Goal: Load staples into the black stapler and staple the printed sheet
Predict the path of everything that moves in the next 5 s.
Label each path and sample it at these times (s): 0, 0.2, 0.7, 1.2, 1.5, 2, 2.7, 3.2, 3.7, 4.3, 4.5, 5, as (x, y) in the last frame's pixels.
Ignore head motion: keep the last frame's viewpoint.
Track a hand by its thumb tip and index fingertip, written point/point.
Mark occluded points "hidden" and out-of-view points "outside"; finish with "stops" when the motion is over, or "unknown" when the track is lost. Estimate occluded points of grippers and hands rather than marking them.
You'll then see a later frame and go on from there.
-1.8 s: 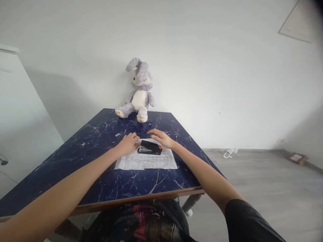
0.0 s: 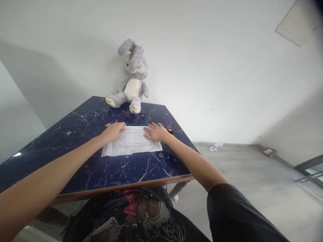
black stapler: (169, 131) (169, 131) (170, 130) (142, 139) (144, 141) (111, 141) (159, 134) (159, 134) (159, 134) (120, 138) (120, 138) (138, 142)
printed paper sheet: (132, 141) (133, 146) (133, 146) (133, 146) (133, 146) (100, 148) (151, 138) (151, 138) (151, 138) (108, 147) (111, 145) (129, 148)
left hand: (125, 131)/(126, 131) (124, 131)/(126, 131) (135, 142)/(137, 135) (120, 129)/(124, 130) (95, 115)/(101, 115) (80, 114)/(87, 113) (104, 119)/(110, 122) (113, 122)/(118, 126) (114, 124)/(119, 127) (97, 116)/(103, 117) (100, 116)/(105, 118) (129, 146)/(132, 138)
right hand: (145, 137)/(144, 130) (157, 124)/(154, 124) (169, 127)/(175, 131) (142, 133)/(145, 136) (141, 136)/(139, 129) (107, 135)/(99, 129) (153, 132)/(150, 126) (155, 132)/(150, 125) (154, 131)/(151, 125) (115, 133)/(109, 128) (117, 134)/(110, 128) (136, 130)/(137, 132)

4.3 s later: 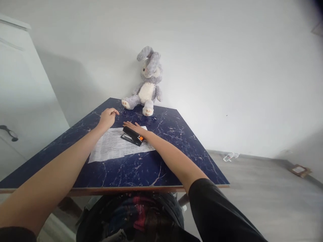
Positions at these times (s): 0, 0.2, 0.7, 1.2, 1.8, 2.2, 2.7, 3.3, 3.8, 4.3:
black stapler: (133, 136) (133, 137) (150, 142) (151, 140) (150, 140) (150, 137) (146, 128) (152, 139) stops
printed paper sheet: (121, 144) (124, 143) (141, 147) stops
left hand: (114, 114)/(118, 115) (116, 115)/(121, 116) (142, 145)/(144, 138) (140, 148)/(146, 139) (140, 148)/(144, 135) (134, 118)/(141, 120) (136, 121)/(141, 125) (141, 121)/(140, 123) (147, 133)/(144, 137) (125, 124)/(127, 123)
right hand: (128, 131)/(123, 126) (131, 133)/(124, 126) (149, 130)/(149, 132) (156, 143)/(152, 141) (161, 145)/(154, 142) (151, 140)/(148, 136) (152, 130)/(146, 128) (146, 134)/(147, 127) (148, 133)/(145, 132) (177, 128)/(177, 128)

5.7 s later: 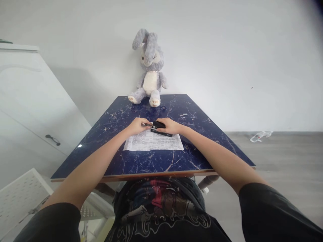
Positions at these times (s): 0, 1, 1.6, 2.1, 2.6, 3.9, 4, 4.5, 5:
black stapler: (161, 128) (162, 128) (156, 131) (154, 135) (188, 129) (151, 136) (159, 136) (166, 133) (166, 134)
printed paper sheet: (153, 138) (153, 138) (153, 138) (153, 138) (183, 134) (146, 144) (155, 142) (161, 140) (161, 140)
left hand: (151, 128)/(153, 126) (148, 127)/(150, 125) (150, 131)/(150, 124) (130, 108)/(130, 110) (137, 111)/(137, 113) (135, 110)/(135, 113) (142, 116)/(142, 119) (146, 124)/(148, 126) (141, 112)/(145, 120)
right hand: (157, 130)/(157, 127) (157, 130)/(160, 128) (150, 132)/(150, 130) (151, 127)/(150, 123) (183, 118)/(179, 116) (147, 128)/(145, 121) (154, 127)/(152, 121) (171, 131)/(162, 128) (172, 135)/(160, 130)

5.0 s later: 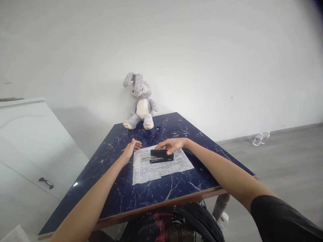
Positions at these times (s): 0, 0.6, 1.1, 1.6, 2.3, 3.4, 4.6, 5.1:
black stapler: (161, 156) (151, 143) (157, 151) (158, 151) (158, 151) (156, 151) (154, 152) (156, 154)
left hand: (136, 138)/(141, 144) (140, 140)/(143, 142) (135, 137)/(136, 138) (141, 141)/(143, 142) (128, 150)/(131, 148) (148, 154)/(148, 155) (148, 153)/(149, 152) (137, 147)/(141, 145)
right hand: (167, 157)/(156, 153) (154, 145)/(146, 144) (154, 154)/(151, 147) (152, 141)/(153, 141) (165, 132)/(164, 132) (154, 156)/(148, 149) (150, 158)/(150, 153) (154, 147)/(152, 141)

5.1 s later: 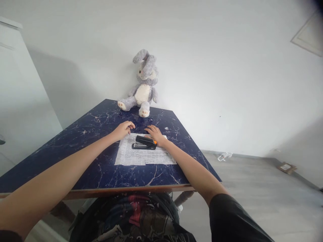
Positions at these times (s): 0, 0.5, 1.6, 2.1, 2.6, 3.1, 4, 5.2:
black stapler: (145, 143) (160, 139) (112, 145) (143, 143) (145, 143) (144, 143) (145, 131) (146, 138)
printed paper sheet: (144, 150) (160, 146) (112, 156) (144, 150) (147, 150) stops
left hand: (128, 130)/(134, 129) (128, 132)/(134, 132) (114, 113)/(120, 112) (124, 127)/(130, 125) (127, 120)/(130, 127) (122, 115)/(130, 126) (132, 126)/(132, 125) (133, 125)/(134, 124)
right hand: (145, 136)/(145, 129) (161, 133)/(162, 126) (112, 136)/(111, 127) (143, 137)/(143, 129) (154, 143)/(146, 138) (155, 145)/(146, 140) (150, 134)/(144, 129) (162, 125)/(160, 123)

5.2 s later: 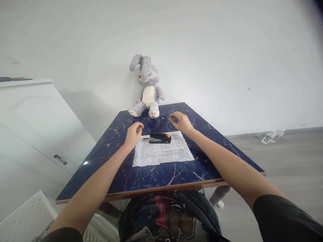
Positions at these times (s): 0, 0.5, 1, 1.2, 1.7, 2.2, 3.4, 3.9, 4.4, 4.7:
black stapler: (160, 138) (160, 138) (160, 138) (160, 138) (160, 138) (161, 137) (156, 142) (184, 141) (187, 141) (189, 132)
printed paper sheet: (162, 149) (162, 149) (162, 149) (162, 149) (162, 149) (162, 149) (162, 149) (186, 151) (190, 148) (191, 141)
left hand: (143, 129)/(144, 127) (134, 137)/(131, 137) (132, 136)/(133, 135) (136, 131)/(138, 130) (146, 130)/(146, 128) (152, 139)/(152, 139) (146, 132)/(147, 131) (149, 133)/(150, 136) stops
right hand: (171, 121)/(169, 120) (184, 120)/(183, 120) (184, 121)/(183, 122) (174, 120)/(174, 122) (160, 142)/(157, 137) (161, 141)/(159, 137) (156, 145)/(154, 141) (185, 141)/(180, 136) (180, 131)/(177, 125) (185, 125)/(185, 122)

